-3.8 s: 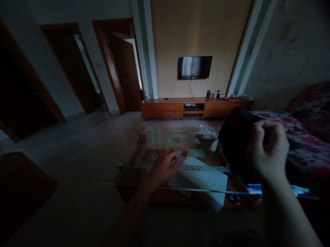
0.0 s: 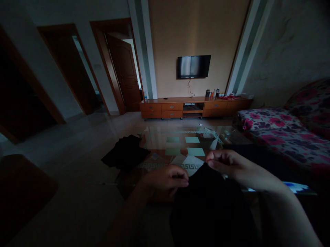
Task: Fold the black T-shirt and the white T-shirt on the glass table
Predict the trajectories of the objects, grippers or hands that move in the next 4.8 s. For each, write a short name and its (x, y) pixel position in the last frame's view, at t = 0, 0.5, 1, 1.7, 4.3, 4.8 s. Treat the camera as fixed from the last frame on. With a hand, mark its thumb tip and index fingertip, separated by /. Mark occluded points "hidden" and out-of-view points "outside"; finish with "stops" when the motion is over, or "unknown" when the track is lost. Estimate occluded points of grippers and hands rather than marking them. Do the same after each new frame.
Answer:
black garment: (211, 206) (125, 133) (117, 151) (117, 154) hidden hidden
black garment: (263, 159) (263, 159) (263, 159) (226, 166) hidden hidden
gray garment: hidden hidden hidden hidden (156, 136) (117, 151)
left hand: (191, 181)/(188, 185) (110, 143)/(112, 139) (128, 157)/(129, 157) (174, 152)/(176, 147) (121, 134)/(121, 131) (124, 156)/(124, 156)
right hand: (207, 163)/(208, 169) (229, 142)/(228, 144) (252, 165)/(249, 166) (236, 138)/(234, 139) (222, 136)/(220, 138) (245, 165)/(248, 165)

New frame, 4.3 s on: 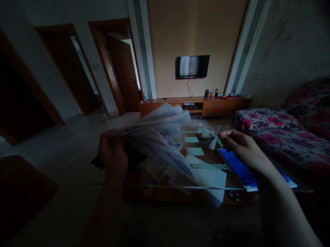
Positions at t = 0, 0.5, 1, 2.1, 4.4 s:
gray garment: (155, 136) (116, 151) (108, 166) stops
blue garment: (242, 168) (242, 168) (251, 164) (203, 183) (117, 146)
white printed T-shirt: (253, 188) (253, 188) (253, 188) (253, 188) (235, 144)
left hand: (120, 134)/(120, 131) (124, 156)/(123, 156) (130, 157)/(124, 160) (194, 181)/(195, 165) (148, 151)/(151, 147)
right hand: (220, 135)/(218, 137) (243, 164)/(246, 164) (246, 166)/(249, 166) (206, 157)/(207, 161) (249, 131)/(249, 128)

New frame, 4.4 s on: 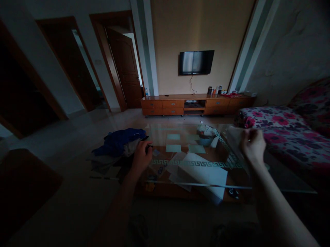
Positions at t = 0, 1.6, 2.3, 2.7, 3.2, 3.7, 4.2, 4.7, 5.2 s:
white printed T-shirt: (238, 143) (206, 186) (184, 168) (183, 154) (188, 160) (185, 160) (183, 162) (186, 162) (189, 165)
right hand: (254, 130)/(254, 127) (208, 129)/(209, 131) (186, 157)/(182, 155) (217, 129)/(212, 129) (212, 131)/(210, 130) (201, 138)/(196, 134) (206, 139)/(207, 131) (214, 135)/(220, 134) (216, 137)/(223, 140)

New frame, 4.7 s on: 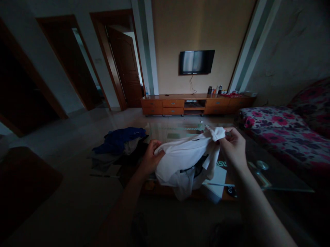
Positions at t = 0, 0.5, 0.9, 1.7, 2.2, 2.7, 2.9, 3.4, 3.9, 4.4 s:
white printed T-shirt: (186, 159) (189, 162) stops
left hand: (166, 151)/(161, 147) (157, 142)/(158, 146) (152, 141)/(153, 146) (158, 149)/(156, 145) (151, 142)/(150, 142) (150, 142)/(148, 142) (149, 143)/(146, 143) (148, 140)/(147, 142) (154, 145)/(150, 141) (152, 142)/(151, 145)
right hand: (214, 133)/(219, 133) (215, 136)/(222, 138) (211, 138)/(214, 143) (223, 137)/(222, 138) (223, 135)/(229, 140) (221, 137)/(224, 138) (220, 137)/(223, 137) (222, 137)/(224, 137) (224, 139)/(222, 139) (223, 136)/(222, 139)

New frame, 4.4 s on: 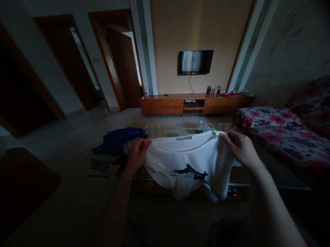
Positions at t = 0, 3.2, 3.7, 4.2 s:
white printed T-shirt: (187, 163) (183, 149) (191, 178) (185, 174)
left hand: (150, 142)/(150, 145) (39, 76)/(60, 78) (74, 106)/(89, 107) (93, 100)/(96, 94)
right hand: (220, 136)/(219, 139) outside outside/(316, 96) (301, 102)/(290, 92)

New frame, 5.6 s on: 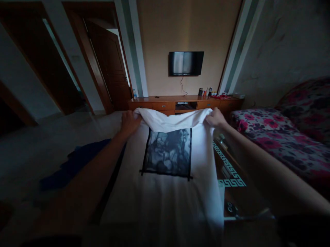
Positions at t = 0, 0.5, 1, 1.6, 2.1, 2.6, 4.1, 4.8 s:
white printed T-shirt: (168, 165) (167, 172) (174, 181) (178, 184) (178, 183) (177, 176) (187, 187) (188, 186)
right hand: (205, 119)/(210, 116) (187, 162)/(191, 154) (196, 182)/(199, 169) (206, 183)/(205, 180) (193, 147)/(190, 147) (188, 139)/(191, 132) (202, 160)/(205, 154) (195, 160)/(200, 152)

